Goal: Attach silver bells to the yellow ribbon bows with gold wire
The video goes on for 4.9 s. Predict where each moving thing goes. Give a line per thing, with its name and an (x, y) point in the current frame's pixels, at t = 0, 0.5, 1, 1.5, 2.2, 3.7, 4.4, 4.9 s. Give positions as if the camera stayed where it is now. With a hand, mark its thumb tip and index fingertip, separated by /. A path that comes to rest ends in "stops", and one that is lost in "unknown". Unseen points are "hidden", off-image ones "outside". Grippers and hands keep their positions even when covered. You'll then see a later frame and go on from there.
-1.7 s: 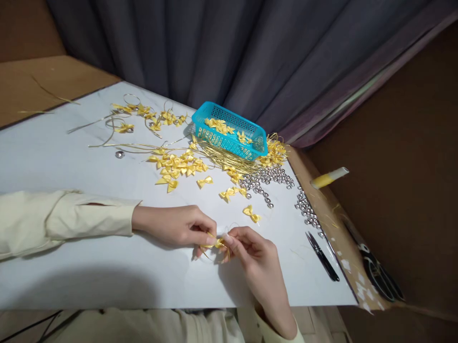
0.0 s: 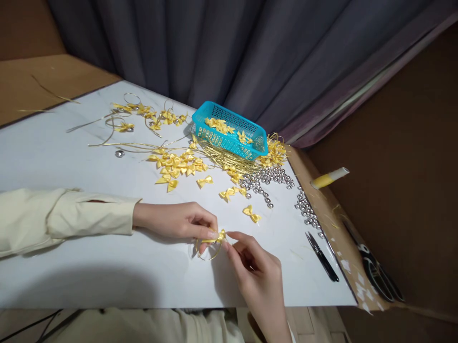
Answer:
needle with thin gold thread: hidden hidden hidden hidden hidden (219, 268) (227, 253) (232, 243)
right hand: (226, 244)/(223, 242) (222, 241)/(220, 253) (224, 239)/(218, 250) (224, 237)/(222, 250) (225, 233)/(226, 258) (223, 244)/(216, 260) (234, 230)/(234, 260) (236, 236)/(233, 251)

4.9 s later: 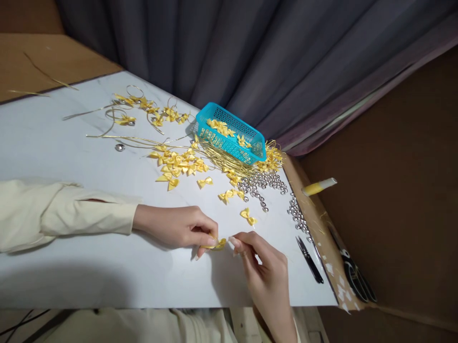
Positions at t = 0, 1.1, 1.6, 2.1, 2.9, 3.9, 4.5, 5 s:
yellow ribbon bow with bell and gold loop: (220, 244) (219, 246) (224, 238) (223, 234) (222, 237) (219, 244) (222, 240) (223, 238)
left hand: (214, 245)/(203, 256) (214, 245)/(203, 257) (219, 239)/(209, 251) (222, 232)/(212, 243) (219, 237)/(208, 250) (214, 245)/(206, 258) (216, 246)/(208, 259) (214, 244)/(208, 253)
right hand: (235, 238)/(232, 253) (228, 227)/(226, 239) (232, 232)/(230, 240) (253, 237)/(258, 228) (222, 251)/(221, 264) (227, 235)/(220, 254) (229, 233)/(224, 249) (228, 234)/(225, 251)

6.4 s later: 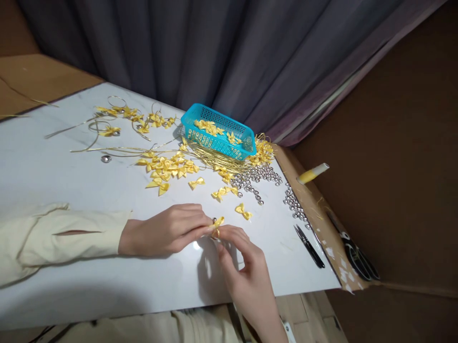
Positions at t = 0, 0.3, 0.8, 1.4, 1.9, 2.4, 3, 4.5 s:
yellow ribbon bow with bell and gold loop: (218, 223) (218, 222) (218, 225) (217, 220) (213, 214) (212, 211) (217, 220) (218, 229)
left hand: (209, 229)/(209, 237) (210, 228)/(208, 239) (211, 230)/(207, 241) (211, 223)/(205, 236) (213, 214)/(203, 228) (214, 211)/(205, 223) (216, 219)/(208, 233) (215, 230)/(209, 242)
right hand: (220, 244)/(210, 240) (221, 235)/(214, 233) (214, 234)/(221, 233) (216, 242)/(220, 226) (317, 302)/(292, 288) unknown

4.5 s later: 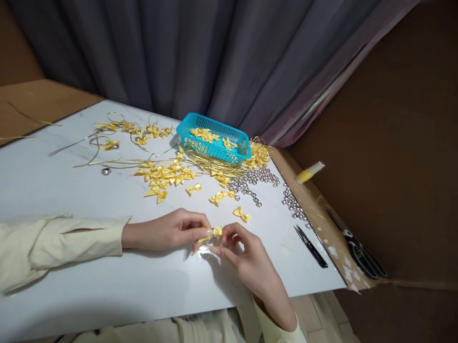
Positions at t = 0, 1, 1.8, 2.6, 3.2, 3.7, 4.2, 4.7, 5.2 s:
needle with thin gold thread: hidden hidden hidden hidden hidden hidden hidden (225, 243) (235, 252)
right hand: (212, 245)/(220, 244) (219, 235)/(217, 243) (221, 233)/(218, 235) (225, 235)/(213, 240) (227, 236)/(217, 238) (226, 236)/(218, 222) (221, 232)/(221, 222) (227, 246)/(226, 227) (217, 258)/(218, 254)

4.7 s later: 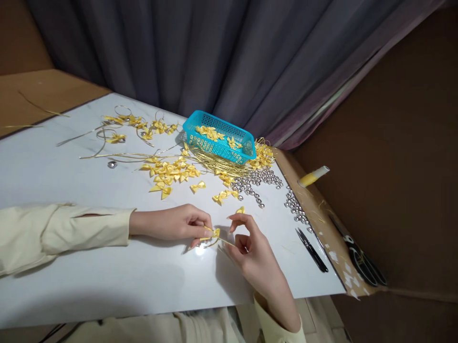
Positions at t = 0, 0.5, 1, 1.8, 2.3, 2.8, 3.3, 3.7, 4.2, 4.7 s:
yellow ribbon bow with bell and gold loop: (215, 233) (215, 233) (214, 232) (215, 231) (215, 231) (214, 233) (214, 233) (215, 226) (216, 219) (215, 216)
needle with thin gold thread: (228, 242) (238, 251) (251, 263) hidden hidden hidden hidden hidden hidden (225, 251)
left hand: (214, 235)/(202, 244) (216, 235)/(201, 243) (217, 234)/(202, 241) (214, 232)/(202, 241) (214, 232)/(202, 241) (215, 234)/(201, 243) (214, 234)/(203, 245) (212, 227)/(206, 238) (211, 222)/(207, 232) (211, 220)/(204, 231)
right hand: (230, 245)/(229, 226) (220, 256)/(220, 253) (246, 272)/(246, 282) (213, 241)/(221, 233) (229, 235)/(218, 241) (223, 226)/(217, 238) (218, 224)/(217, 235) (217, 222)/(219, 231) (214, 226)/(214, 233) (220, 223)/(205, 232)

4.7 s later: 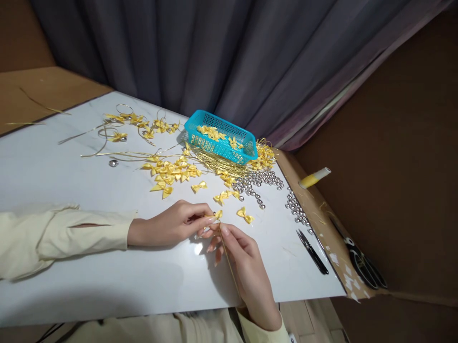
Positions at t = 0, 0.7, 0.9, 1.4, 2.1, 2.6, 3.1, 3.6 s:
needle with thin gold thread: (226, 252) (222, 250) (221, 250) (221, 251) (223, 253) (221, 253) (217, 251) (221, 251)
right hand: (221, 224)/(206, 233) (216, 224)/(204, 236) (218, 225)/(206, 236) (218, 231)/(211, 231) (214, 228)/(216, 235) (212, 228)/(208, 239) (213, 223)/(213, 235) (208, 228)/(220, 227)

